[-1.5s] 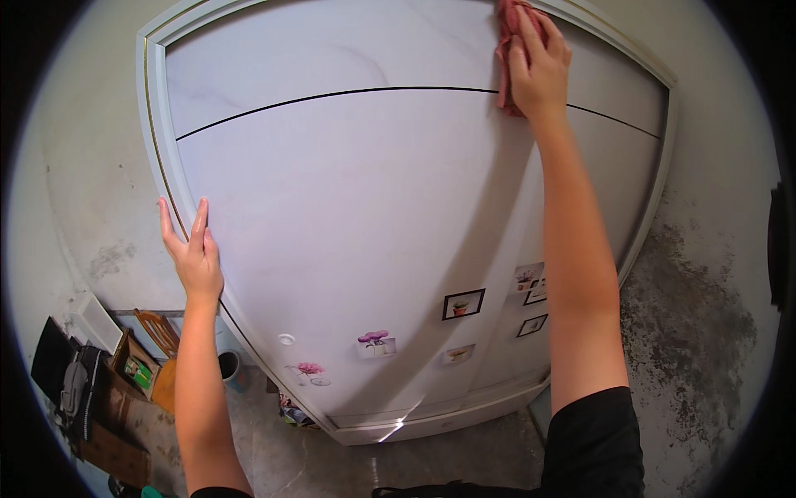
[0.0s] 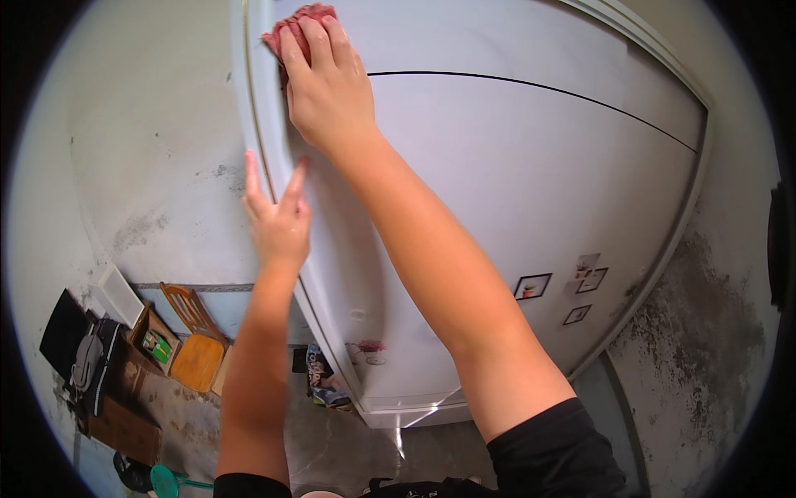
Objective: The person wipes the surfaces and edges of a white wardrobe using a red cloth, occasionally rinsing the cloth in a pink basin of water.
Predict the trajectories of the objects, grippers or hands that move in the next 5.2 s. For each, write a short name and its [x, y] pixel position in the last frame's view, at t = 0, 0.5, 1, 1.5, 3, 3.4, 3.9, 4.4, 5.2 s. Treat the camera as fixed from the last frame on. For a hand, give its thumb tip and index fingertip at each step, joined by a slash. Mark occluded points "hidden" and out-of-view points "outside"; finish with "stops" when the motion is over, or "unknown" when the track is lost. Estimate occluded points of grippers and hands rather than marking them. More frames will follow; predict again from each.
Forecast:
red cloth: [298, 34] [575, 62] [538, 41] [284, 26] [306, 41] [296, 76] [457, 80] [587, 108] [287, 80]
left hand: [296, 199]/[307, 164] [278, 198]/[289, 163] [284, 199]/[294, 165] [295, 196]/[283, 158] [297, 195]/[265, 158] [292, 201]/[268, 159] [259, 200]/[229, 176] [252, 204]/[234, 188] [269, 200]/[253, 179]
right hand: [299, 69]/[296, 28] [582, 56]/[589, 24] [526, 48]/[545, 17] [276, 54]/[286, 1] [319, 47]/outside [293, 123]/[283, 80] [454, 110]/[456, 61] [582, 116]/[593, 85] [293, 119]/[283, 72]

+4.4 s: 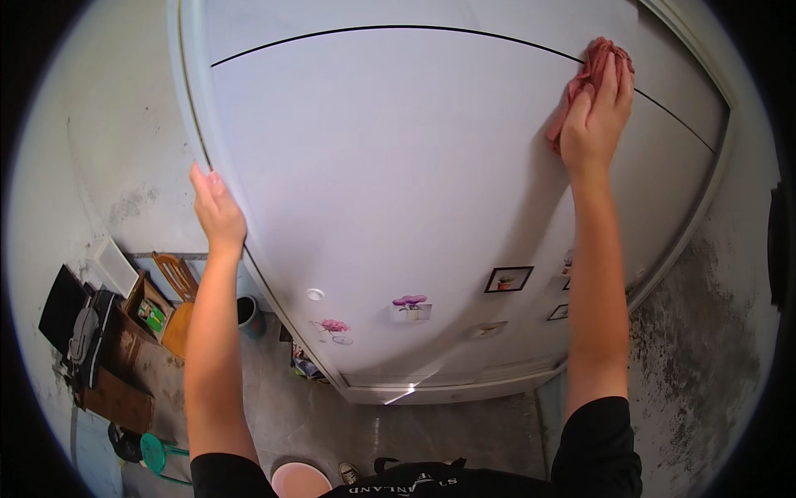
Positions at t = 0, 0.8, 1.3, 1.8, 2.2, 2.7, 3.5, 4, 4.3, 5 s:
red cloth: [592, 77] [227, 53] [393, 50] [609, 117] [492, 36] [228, 40] [592, 128] [612, 28] outside outside
left hand: [214, 177]/[200, 161] [227, 174]/[215, 153] [206, 179]/[190, 164] [192, 186]/[178, 173] [221, 178]/[212, 167] [229, 175]/[221, 157] [207, 178]/[197, 166] [209, 180]/[203, 169] [223, 178]/[216, 165] [247, 176]/[238, 148]
right hand: [585, 87]/[600, 50] [237, 91]/[220, 45] [386, 102]/[385, 50] [604, 136]/[624, 102] [482, 66]/[495, 14] [233, 74]/[221, 26] [582, 150]/[595, 113] [619, 27]/[629, 1] outside outside

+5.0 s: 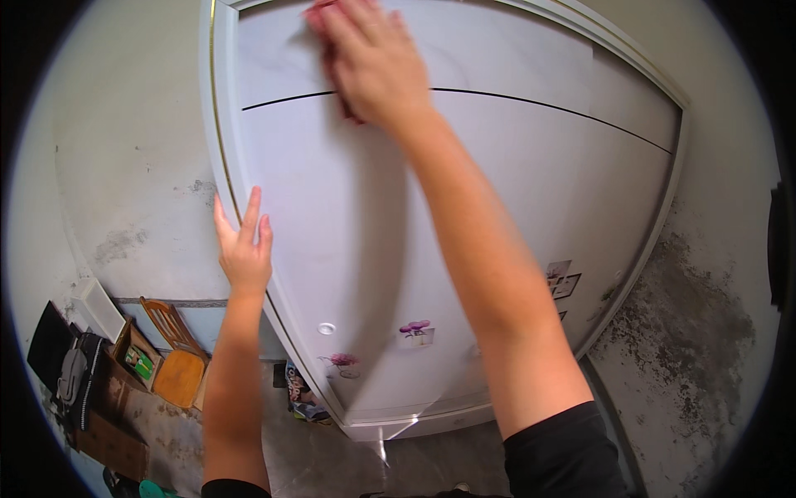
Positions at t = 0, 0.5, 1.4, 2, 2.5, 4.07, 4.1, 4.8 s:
red cloth: [331, 31] [579, 88] [305, 240] [270, 113] [305, 248] [298, 95] [317, 90] [502, 113]
left hand: [264, 217]/[258, 189] [262, 218]/[258, 191] [250, 216]/[230, 187] [245, 219]/[227, 187] stops
right hand: [347, 49]/[340, 8] [577, 89]/[590, 64] [318, 269]/[301, 256] [294, 145]/[269, 127] [324, 260]/[302, 257] [305, 143]/[297, 101] [327, 137]/[320, 95] [492, 133]/[508, 95]

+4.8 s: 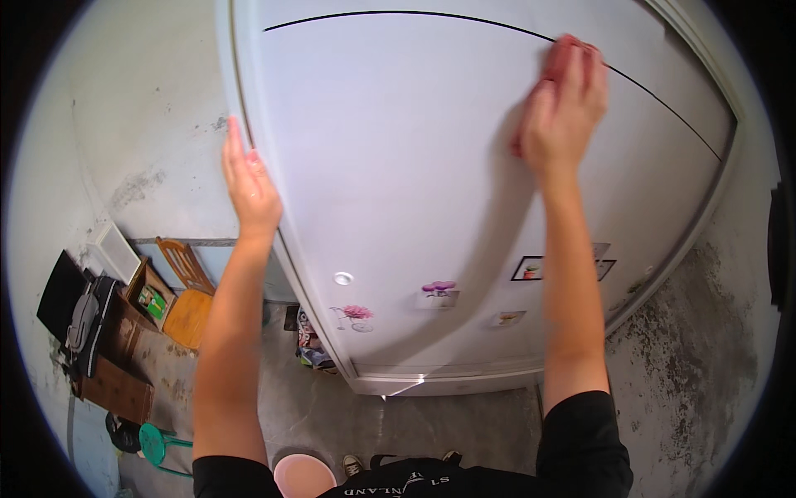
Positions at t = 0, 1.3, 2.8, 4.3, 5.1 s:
red cloth: [560, 65] [636, 81] [645, 58] [644, 66] outside
left hand: [249, 156]/[231, 122] [234, 160]/[216, 126] [235, 161]/[217, 129] [235, 162]/[218, 130] [254, 159]/[236, 124]
right hand: [546, 85]/[568, 46] [642, 84]/[650, 54] [656, 53]/[654, 28] [658, 62]/[652, 32] outside

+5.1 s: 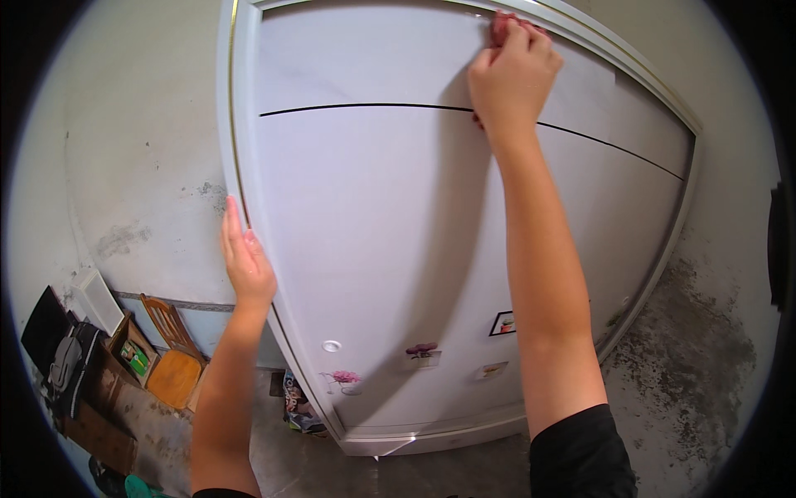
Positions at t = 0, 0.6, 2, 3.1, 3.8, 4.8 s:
red cloth: [504, 35] [284, 50] [350, 340] [351, 162] [540, 192] [541, 244]
left hand: [247, 234]/[231, 200] [259, 234]/[241, 200] [250, 231]/[234, 197] [242, 231]/[224, 196] [239, 234]/[221, 198] [231, 230]/[214, 194]
right hand: [493, 49]/[502, 24] [294, 94]/[274, 67] [324, 353]/[319, 347] [356, 200]/[346, 177] [530, 207]/[544, 178] [533, 260]/[540, 238]

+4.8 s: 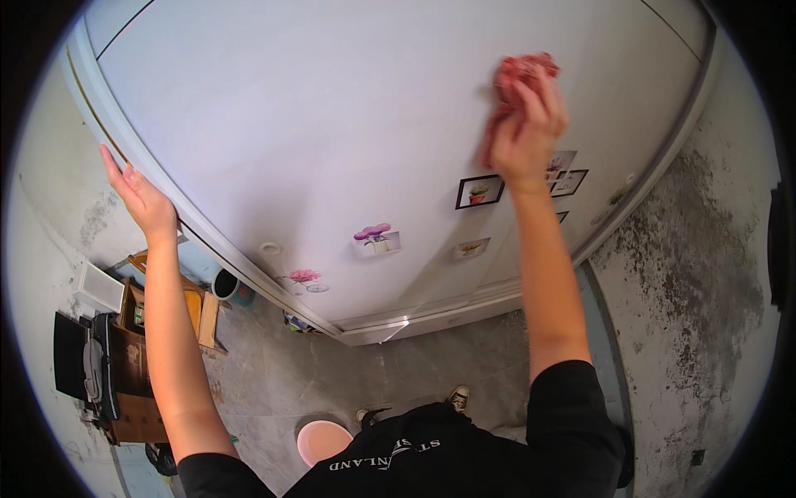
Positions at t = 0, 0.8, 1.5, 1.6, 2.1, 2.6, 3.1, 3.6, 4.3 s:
red cloth: [515, 90] [420, 146] [541, 31] outside outside outside outside [519, 174] [136, 9]
left hand: [131, 170]/[107, 146] [143, 164]/[117, 137] [137, 169]/[115, 146] [138, 171]/[117, 148] [136, 177]/[117, 152] [133, 178]/[113, 157] [134, 178]/[113, 157] [130, 178]/[107, 156] [218, 227]/[184, 224]
right hand: [506, 111]/[511, 80] [423, 166]/[408, 149] [543, 34]/outside outside unknown

